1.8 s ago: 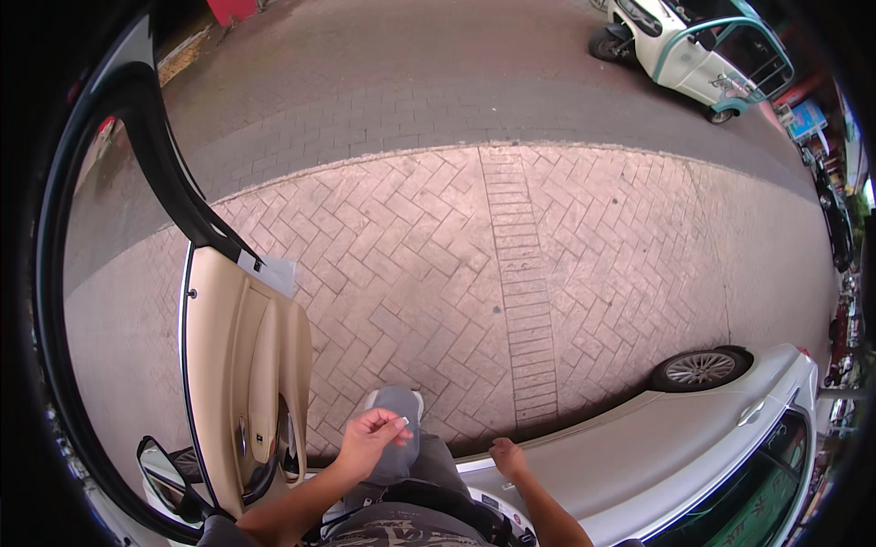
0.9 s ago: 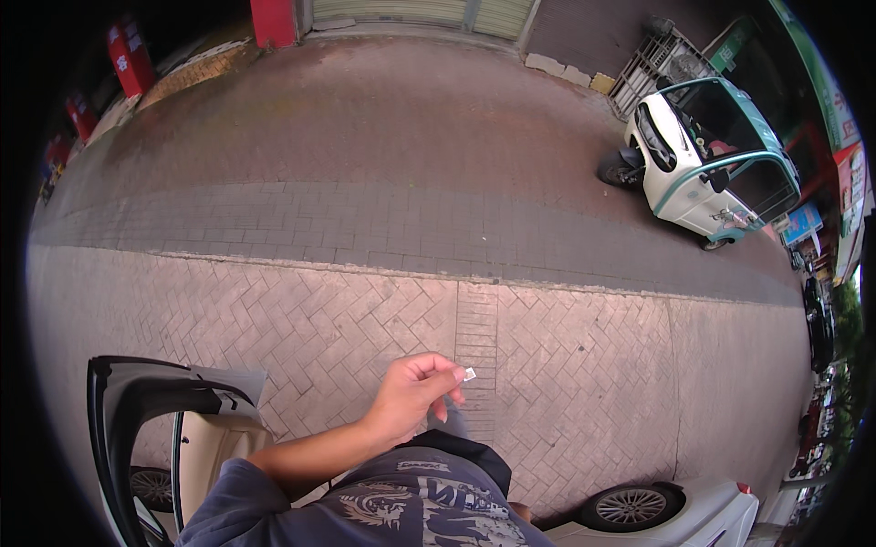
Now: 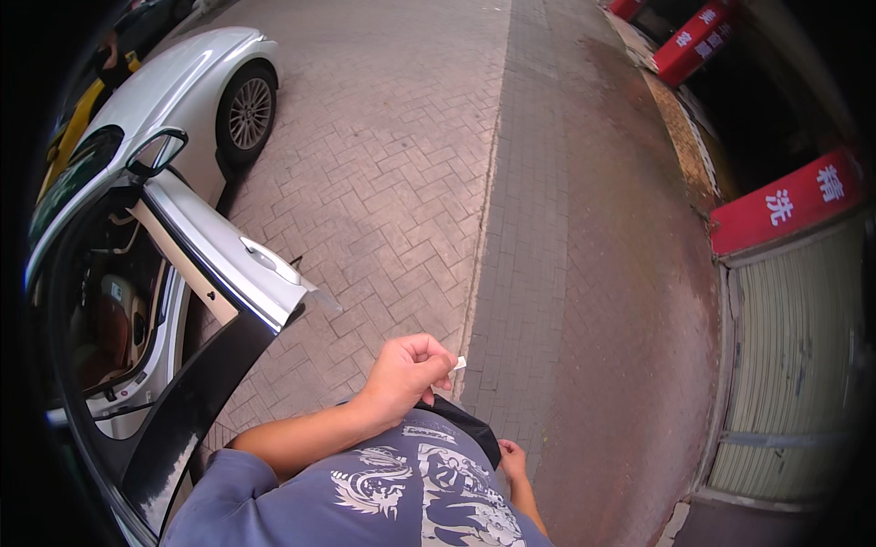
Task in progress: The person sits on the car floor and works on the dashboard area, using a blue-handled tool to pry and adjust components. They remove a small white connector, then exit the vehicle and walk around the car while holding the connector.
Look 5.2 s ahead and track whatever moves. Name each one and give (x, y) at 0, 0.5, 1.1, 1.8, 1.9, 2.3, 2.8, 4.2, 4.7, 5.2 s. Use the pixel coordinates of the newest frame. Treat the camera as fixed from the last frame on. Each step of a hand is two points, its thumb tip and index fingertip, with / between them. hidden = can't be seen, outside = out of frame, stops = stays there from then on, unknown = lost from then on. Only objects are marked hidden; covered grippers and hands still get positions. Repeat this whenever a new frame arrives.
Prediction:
small white connector: (460, 362) (548, 144) (531, 42) outside outside outside outside outside outside outside
left hand: (454, 358)/(450, 367) (543, 139)/(543, 147) (530, 41)/(529, 44) outside outside outside outside outside outside outside
right hand: (497, 448)/(498, 443) (574, 321)/(572, 324) (556, 145)/(554, 145) (528, 65)/(528, 67) (521, 37)/(521, 39) (502, 31)/(501, 34) (518, 17)/(519, 19) outside outside outside

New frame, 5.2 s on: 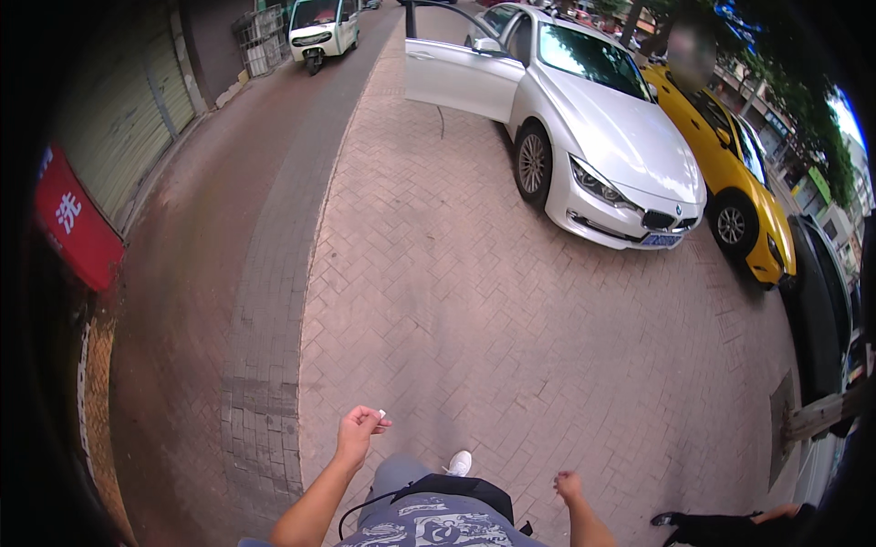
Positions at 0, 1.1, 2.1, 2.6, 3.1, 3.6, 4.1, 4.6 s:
small white connector: (382, 413) (349, 80) (346, 44) (368, 31) (418, 25) (459, 27) (455, 44) (461, 45)
left hand: (378, 413)/(379, 416) (348, 80)/(349, 81) (344, 44)/(344, 45) (367, 31)/(367, 32) (417, 25)/(417, 25) (459, 27)/(458, 27) (455, 43)/(454, 44) (461, 44)/(460, 44)
right hand: (557, 478)/(556, 476) (456, 162)/(455, 165) (393, 92)/(394, 94) (395, 47)/(397, 49) (423, 43)/(425, 45) (444, 55)/(443, 57) (521, 88)/(523, 91) (529, 94)/(531, 98)

